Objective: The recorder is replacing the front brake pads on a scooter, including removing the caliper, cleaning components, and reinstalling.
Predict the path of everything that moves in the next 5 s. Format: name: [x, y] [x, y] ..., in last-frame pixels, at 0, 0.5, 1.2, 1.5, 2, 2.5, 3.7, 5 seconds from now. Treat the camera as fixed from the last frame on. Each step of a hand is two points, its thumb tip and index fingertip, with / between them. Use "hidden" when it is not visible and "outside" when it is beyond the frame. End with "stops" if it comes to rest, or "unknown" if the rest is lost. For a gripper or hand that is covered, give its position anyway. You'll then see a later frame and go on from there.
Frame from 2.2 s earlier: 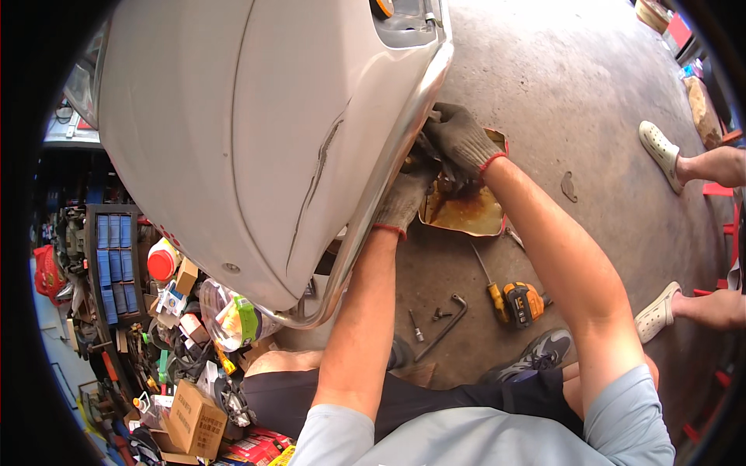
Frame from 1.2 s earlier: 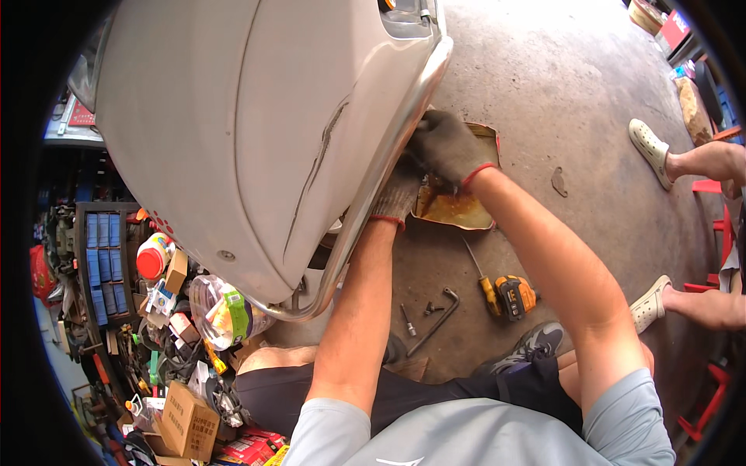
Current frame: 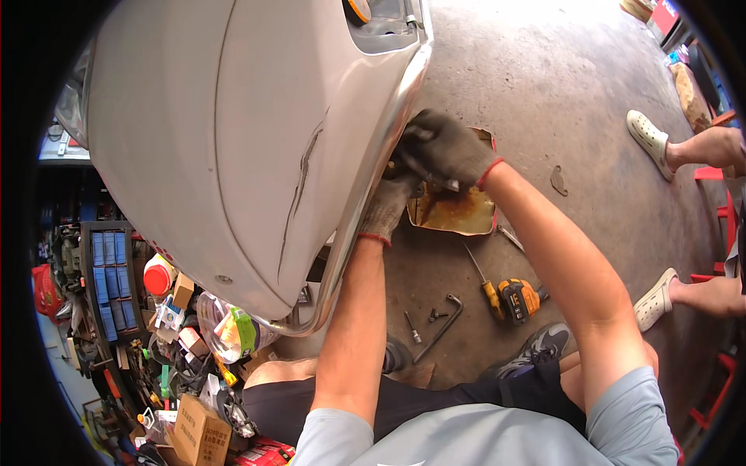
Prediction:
dirty grey rag: [422, 161] [436, 152] [448, 132] [439, 158] [386, 120] hidden [395, 136] hidden
gold brake caliper with bracket: hidden hidden [381, 181] [365, 192] [362, 190] [366, 195] stops
left hand: [417, 173]/[403, 153] [420, 181]/[406, 156] [372, 173]/[363, 164] [345, 180]/[335, 166] [336, 172]/[347, 161] [338, 180]/[345, 167] [357, 179]/[354, 163] [353, 185]/[351, 166]
right hand: [412, 129]/[410, 137] [415, 112]/[409, 116] [477, 113]/[465, 110] [447, 154]/[447, 142] [389, 125]/[386, 120] [331, 114]/[335, 101] [405, 132]/[405, 118] [335, 135]/[324, 126]

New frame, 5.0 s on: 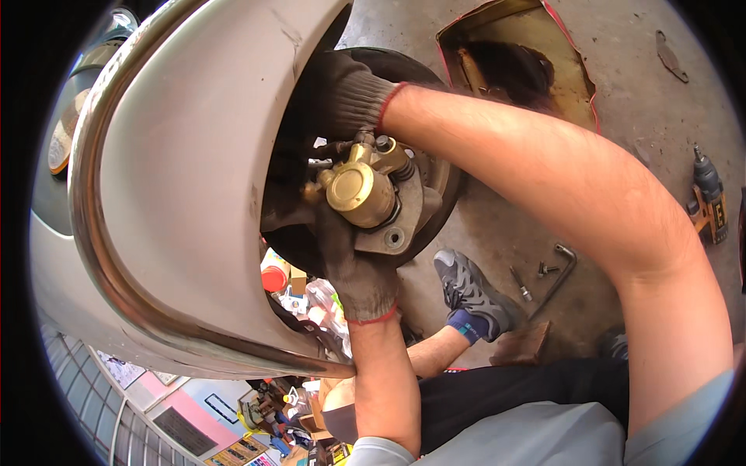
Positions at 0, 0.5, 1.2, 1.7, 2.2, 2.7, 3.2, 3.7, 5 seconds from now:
dirty grey rag: hidden hidden [355, 20] [376, 31] [396, 42] [391, 68] [433, 41] [416, 77] [431, 105]
gold brake caliper with bracket: [364, 193] [363, 191] [370, 187] [374, 188] [378, 185] [377, 183] [384, 182] [380, 183] [374, 184]
left hand: [320, 211]/[323, 167] [311, 206]/[320, 166] [326, 207]/[325, 162] [327, 202]/[338, 158] [332, 198]/[335, 155] [333, 196]/[334, 155] [337, 191]/[339, 156] [330, 197]/[336, 159] [321, 193]/[334, 162]
right hand: [304, 122]/[290, 116] [321, 89]/[323, 82] [344, 29]/[343, 24] [307, 76]/[308, 62] [414, 58]/[404, 29] [407, 86]/[405, 68] [443, 9]/[437, 2] [423, 100]/[431, 74] [441, 145]/[429, 122]

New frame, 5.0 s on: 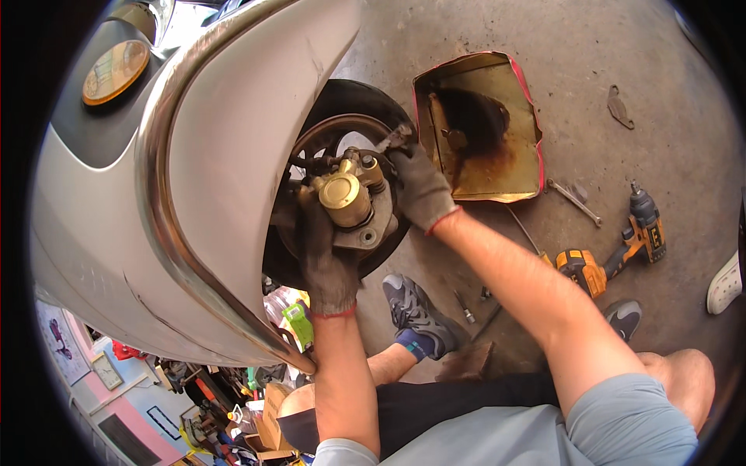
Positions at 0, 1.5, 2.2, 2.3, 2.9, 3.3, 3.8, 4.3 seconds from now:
dirty grey rag: [396, 140] [416, 212] [406, 232] [424, 197] [392, 111] [406, 149] [422, 197] [435, 242]
gold brake caliper with bracket: [347, 199] [345, 199] [339, 199] [345, 196] [335, 207] [334, 206] [340, 201] [368, 176]
left hand: [303, 200]/[315, 177] [311, 201]/[310, 175] [302, 202]/[302, 176] [301, 200]/[314, 167] [293, 215]/[308, 180] [292, 213]/[306, 180] [305, 204]/[313, 173] [309, 186]/[323, 155]
right hand: [400, 177]/[393, 155] [416, 229]/[422, 206] [410, 241]/[404, 226] [421, 210]/[417, 195] [374, 126]/[381, 110] [282, 139]/[281, 124] [296, 135]/[285, 115] [442, 237]/[454, 244]

